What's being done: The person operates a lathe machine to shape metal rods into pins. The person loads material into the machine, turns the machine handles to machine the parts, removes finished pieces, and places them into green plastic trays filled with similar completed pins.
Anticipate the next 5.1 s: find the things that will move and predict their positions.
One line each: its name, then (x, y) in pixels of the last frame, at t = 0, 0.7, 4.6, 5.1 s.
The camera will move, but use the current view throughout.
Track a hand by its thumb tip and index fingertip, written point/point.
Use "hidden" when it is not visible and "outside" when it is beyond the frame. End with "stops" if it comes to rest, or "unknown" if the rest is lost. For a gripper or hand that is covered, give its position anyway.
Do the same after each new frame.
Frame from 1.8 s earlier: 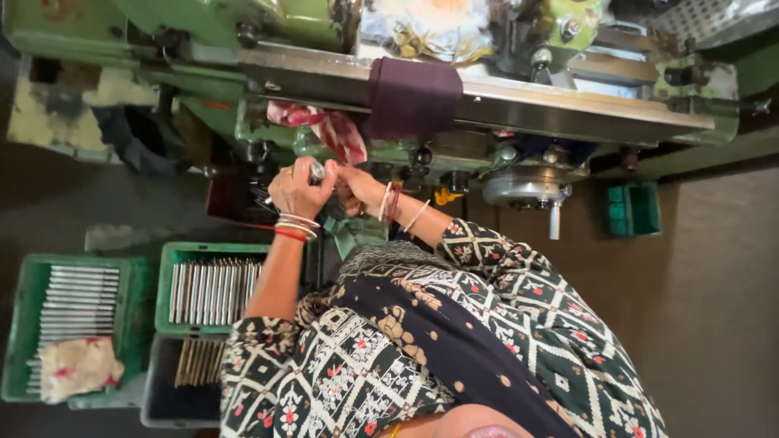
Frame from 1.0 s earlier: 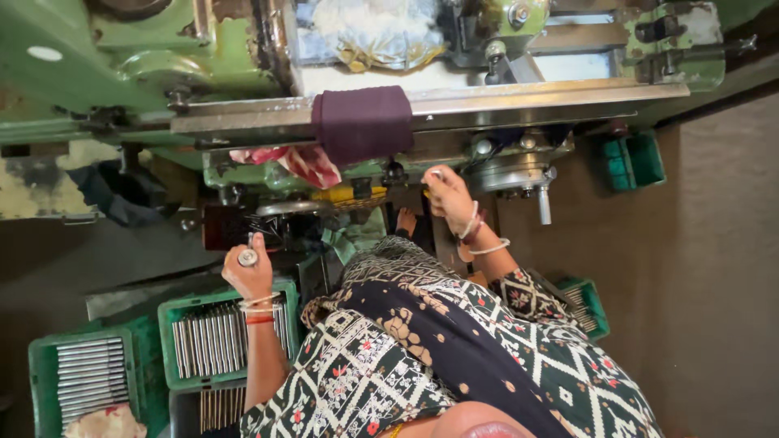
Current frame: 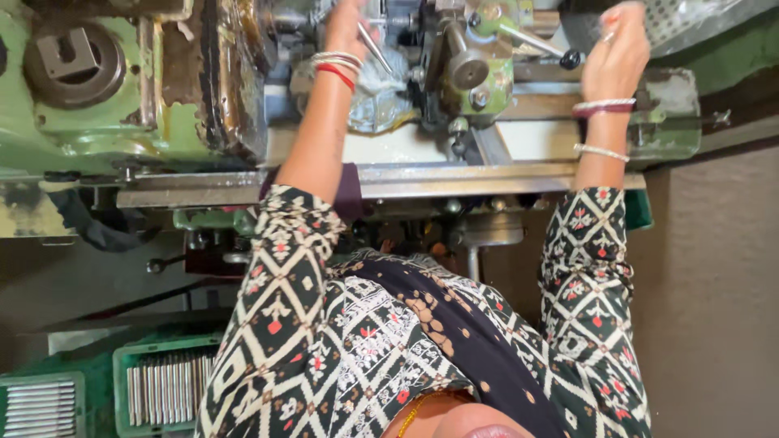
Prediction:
steel rod: (317, 151) (388, 24) hidden hidden
metal lathe dog clamp: (368, 41) (337, 14) hidden hidden
left hand: outside outside/(351, 2) unknown
right hand: (610, 30)/(607, 25) (565, 70)/(561, 58) (556, 74)/(555, 66) (632, 167)/(635, 161)

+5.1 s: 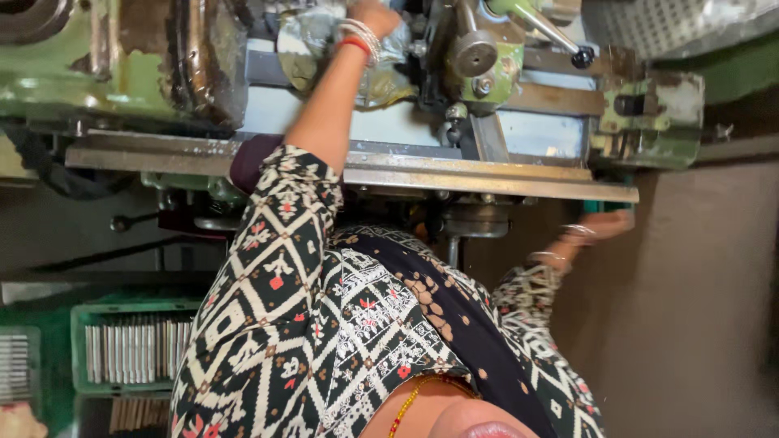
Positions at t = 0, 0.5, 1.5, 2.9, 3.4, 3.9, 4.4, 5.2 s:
steel rod: hidden (124, 63) (238, 258) hidden hidden hidden hidden hidden
steel rod: hidden hidden hidden hidden hidden hidden (242, 258) (203, 267)
metal lathe dog clamp: hidden (95, 70) (248, 261) (368, 176) (349, 179) (267, 208) (223, 219) hidden
small metal key wrench: hidden hidden hidden (375, 186) (359, 187) hidden hidden hidden
right hand: (620, 180)/(624, 173) (525, 209)/(526, 206) (253, 246)/(261, 258) (374, 173)/(371, 182) (353, 175)/(353, 184) (265, 204)/(267, 211) (238, 210)/(243, 217) (247, 264)/(276, 272)

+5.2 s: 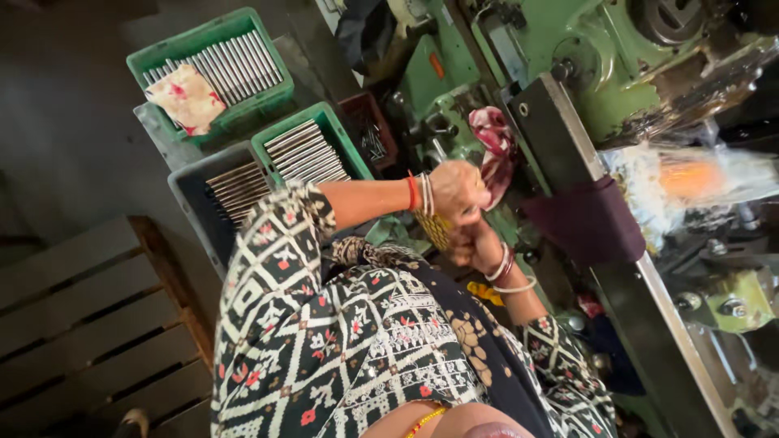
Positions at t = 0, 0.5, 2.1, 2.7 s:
steel rod: (444, 177) (434, 161) (763, 197) (738, 193)
metal lathe dog clamp: hidden hidden (741, 188) (731, 164)
left hand: (475, 214)/(468, 202) (475, 202)/(481, 203) outside (761, 157)/(737, 167)
right hand: (462, 208)/(465, 234) (513, 221)/(499, 226) outside outside

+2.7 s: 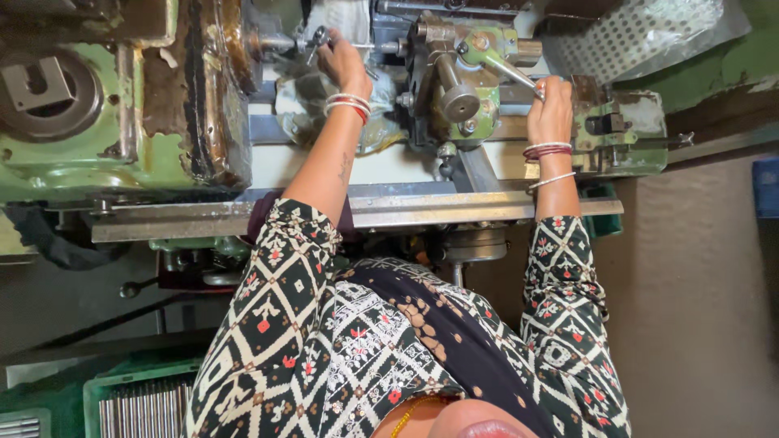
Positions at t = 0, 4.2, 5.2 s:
steel rod: (359, 46) hidden (237, 321)
metal lathe dog clamp: (324, 38) hidden (244, 322)
tailstock lever with black knob: (517, 75) (535, 78) hidden
right hand: (542, 85)/(541, 81) (561, 239)/(557, 235) (253, 309)/(259, 318)

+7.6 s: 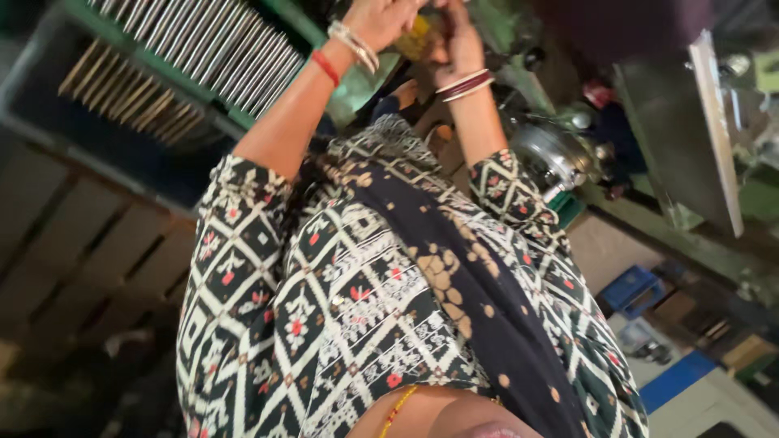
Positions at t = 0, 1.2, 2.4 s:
metal lathe dog clamp: hidden (440, 4) outside
right hand: outside/(442, 7) (450, 6)/(444, 52) outside

